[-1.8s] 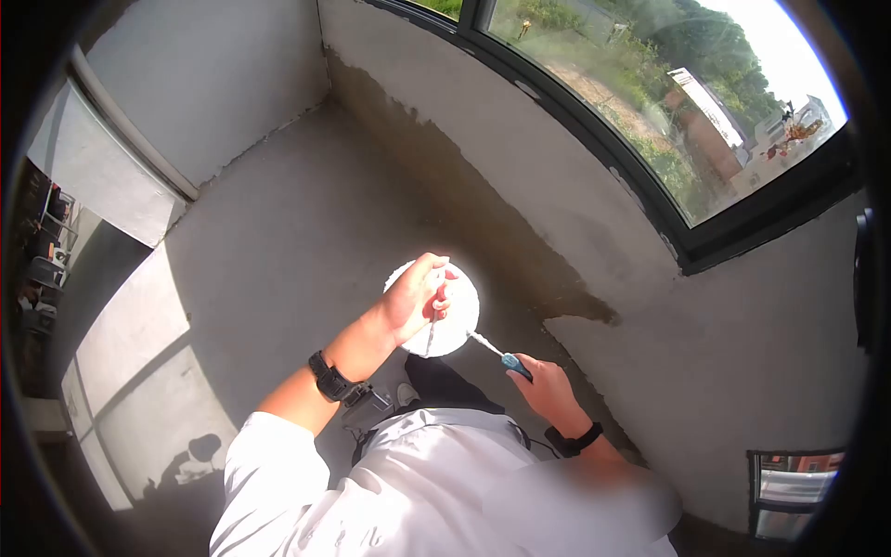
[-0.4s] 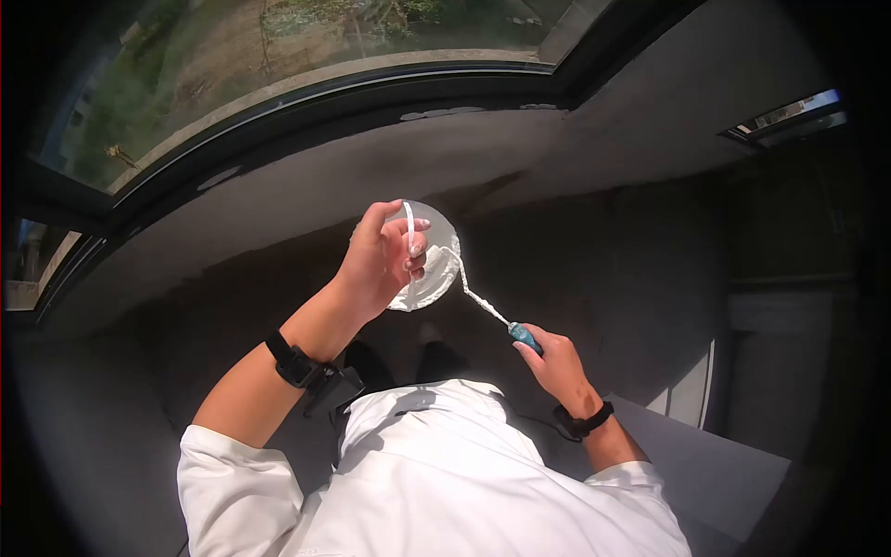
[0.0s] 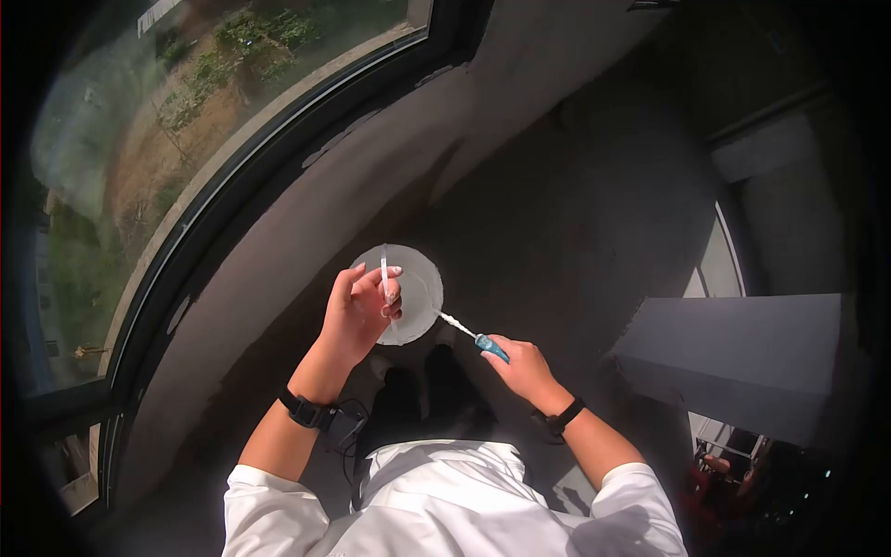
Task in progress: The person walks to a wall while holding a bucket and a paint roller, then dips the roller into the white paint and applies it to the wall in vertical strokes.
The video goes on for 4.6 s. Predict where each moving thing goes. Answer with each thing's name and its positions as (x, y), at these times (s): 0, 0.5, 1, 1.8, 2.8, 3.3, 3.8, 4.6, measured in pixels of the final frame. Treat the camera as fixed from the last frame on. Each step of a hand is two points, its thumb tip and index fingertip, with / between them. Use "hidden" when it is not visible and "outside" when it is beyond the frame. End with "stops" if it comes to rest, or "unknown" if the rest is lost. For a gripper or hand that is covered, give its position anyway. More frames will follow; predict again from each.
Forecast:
white paint bucket: (408, 297) (433, 265) (431, 270) (425, 265) (389, 286) (403, 285) (417, 273) (440, 258)
paint roller with blue handle: (457, 324) (457, 295) (443, 305) (475, 241) (437, 206) (479, 172) (484, 165) (468, 184)
left hand: (362, 265)/(400, 275) (396, 255)/(415, 266) (396, 262)/(411, 273) (391, 262)/(404, 276) (358, 287)/(365, 300) (376, 283)/(381, 295) (392, 272)/(397, 284) (420, 252)/(423, 264)
right hand: (487, 355)/(488, 339) (489, 323)/(491, 312) (475, 334)/(477, 322) (489, 280)/(479, 287) (441, 242)/(434, 257) (475, 199)/(466, 214) (488, 198)/(481, 213) (480, 215)/(474, 233)

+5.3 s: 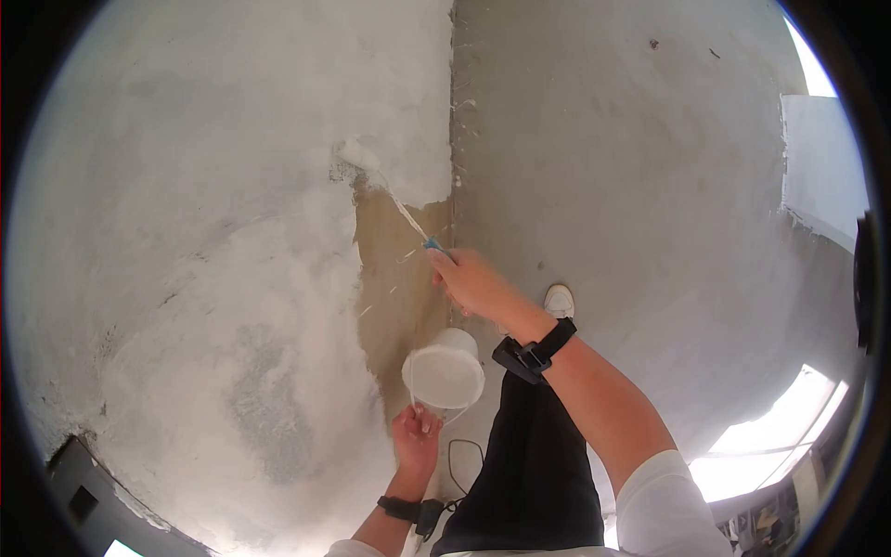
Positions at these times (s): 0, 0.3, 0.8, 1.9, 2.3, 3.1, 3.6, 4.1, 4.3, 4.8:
paint roller with blue handle: (400, 207) (422, 214) (406, 212) (404, 209) (404, 207) (392, 204) (385, 214) (411, 267) (409, 254) (411, 235)
right hand: (432, 256)/(448, 290) (459, 262)/(476, 284) (450, 256)/(466, 287) (443, 253)/(466, 280) (442, 252)/(467, 281) (432, 256)/(455, 279) (428, 273)/(446, 290) (455, 322)/(470, 342) (446, 291)/(460, 320) (448, 272)/(464, 302)

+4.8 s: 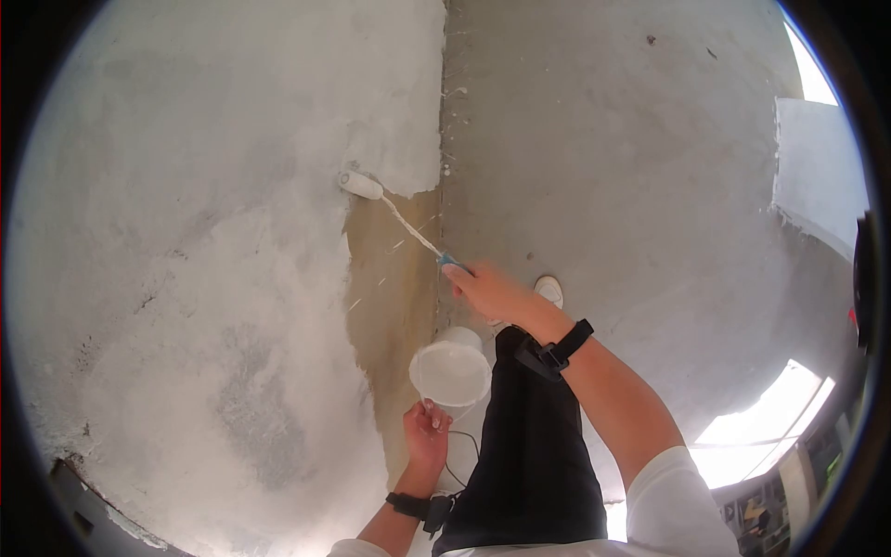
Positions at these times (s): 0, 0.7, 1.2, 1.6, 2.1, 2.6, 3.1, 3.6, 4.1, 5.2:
white paint bucket: (451, 370) (450, 366) (447, 366) (448, 363) (451, 367) (447, 369) (449, 369) (447, 366) (449, 380) (433, 410)
paint roller with blue handle: (406, 226) (402, 228) (404, 227) (411, 202) (408, 199) (406, 190) (401, 151) (399, 195) (399, 239) (375, 357)
left hand: (416, 405)/(430, 411) (414, 404)/(427, 410) (410, 405)/(423, 411) (409, 402)/(423, 407) (414, 405)/(427, 410) (413, 409)/(426, 413) (413, 408)/(426, 413) (410, 407)/(423, 413) (413, 415)/(427, 419) (407, 442)/(418, 444)
right hand: (445, 265)/(462, 296) (439, 270)/(452, 305) (442, 268)/(453, 303) (443, 246)/(457, 281) (441, 243)/(457, 275) (442, 238)/(464, 266) (436, 211)/(454, 242) (449, 246)/(468, 264) (450, 286)/(468, 299) (435, 400)/(453, 394)

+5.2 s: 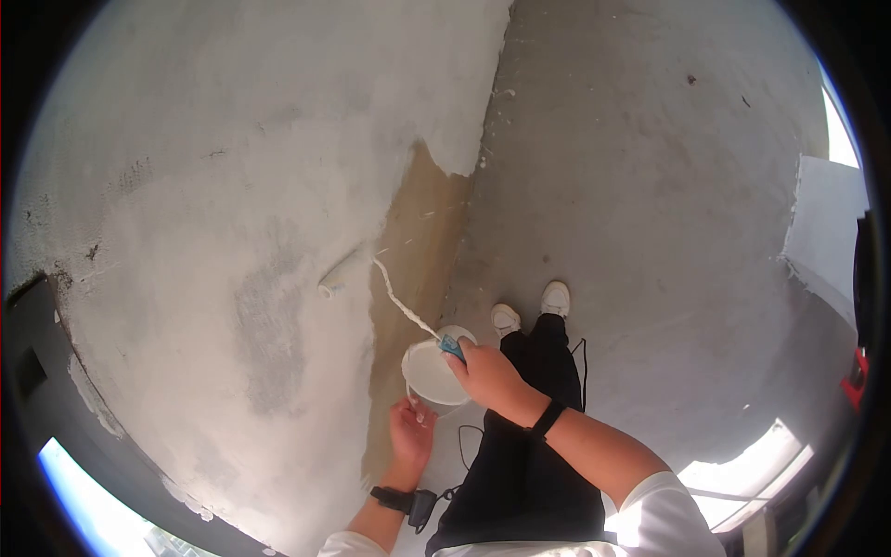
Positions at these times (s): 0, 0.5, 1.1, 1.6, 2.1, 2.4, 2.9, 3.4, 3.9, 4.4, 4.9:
white paint bucket: (436, 372) (423, 376) (423, 379) (423, 383) (420, 379) (424, 397) (433, 410) (431, 367) (454, 369) (448, 363) (466, 364)
paint roller with blue handle: (394, 299) (396, 332) (395, 343) (391, 323) (390, 271) (393, 337) (405, 250) (398, 319) (428, 189) (415, 308) (426, 228)
left hand: (403, 400)/(414, 405) (387, 403)/(399, 409) (384, 402)/(396, 408) (379, 405)/(393, 411) (385, 407)/(394, 411) (391, 418)/(402, 423) (403, 423)/(410, 428) (410, 395)/(418, 400) (425, 389)/(432, 396) (432, 387)/(440, 393) (435, 387)/(443, 394)
right hand: (445, 353)/(462, 353) (447, 379)/(463, 376) (447, 389)/(463, 385) (451, 372)/(471, 372) (427, 330)/(442, 338) (429, 377)/(443, 380) (438, 300)/(453, 315) (439, 359)/(451, 359) (455, 247)/(464, 262) (451, 343)/(462, 349) (451, 279)/(459, 296)

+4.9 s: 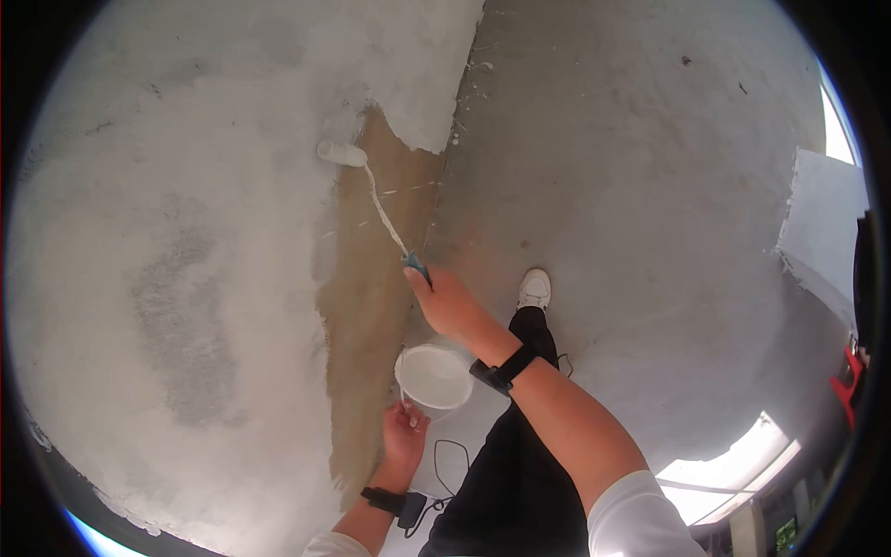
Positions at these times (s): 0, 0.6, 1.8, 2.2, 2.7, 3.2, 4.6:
white paint bucket: (434, 375) (428, 375) (415, 450) (452, 466) (609, 484) (610, 487) (603, 509)
paint roller with blue handle: (379, 207) (387, 191) (444, 378) (540, 447) (643, 440) (671, 455) (641, 433)
left hand: (397, 402)/(407, 410) (389, 408)/(401, 415) (386, 458)/(399, 463) (429, 473)/(443, 484) (571, 494)/(586, 503) (578, 510)/(592, 507) (553, 542)/(578, 529)
right hand: (409, 273)/(421, 294) (414, 256)/(429, 280) (502, 416)/(523, 409) (620, 479)/(641, 472) (693, 465)/(701, 461) (725, 489)/(737, 475) (700, 465)/(706, 447)

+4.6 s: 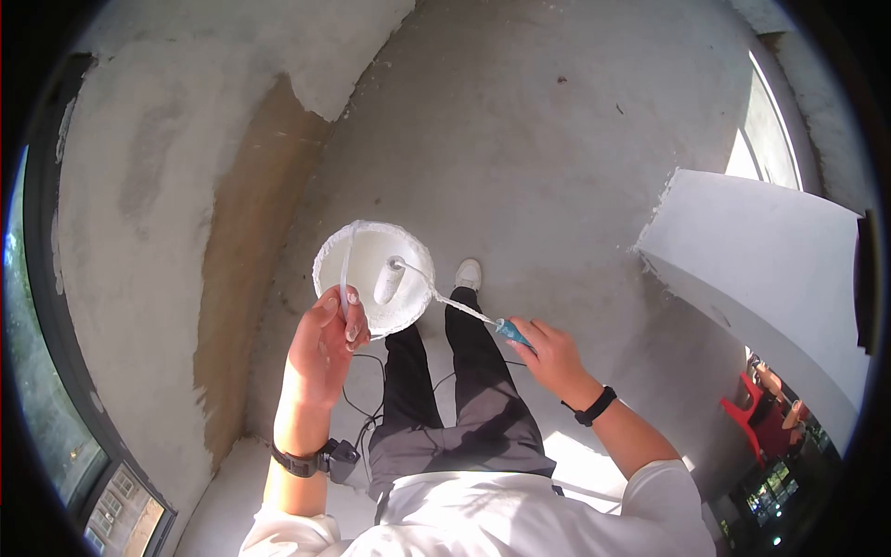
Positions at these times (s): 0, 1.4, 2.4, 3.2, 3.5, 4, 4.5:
white paint bucket: (372, 277) (327, 298) (232, 362) (206, 354) (199, 347) (219, 289) (236, 232)
paint roller with blue handle: (440, 297) (406, 311) (334, 349) (307, 339) (302, 335) (303, 259) (321, 117)
left hand: (330, 301)/(356, 305) (296, 323)/(318, 333) (217, 371)/(232, 376) (194, 356)/(205, 361) (186, 351)/(197, 356) (186, 297)/(199, 298) (188, 268)/(202, 269)
right hand: (512, 342)/(513, 319) (464, 350)/(481, 343) (383, 388)/(394, 381) (349, 380)/(363, 369) (346, 375)/(361, 368) (341, 311)/(361, 315) (338, 153)/(343, 175)

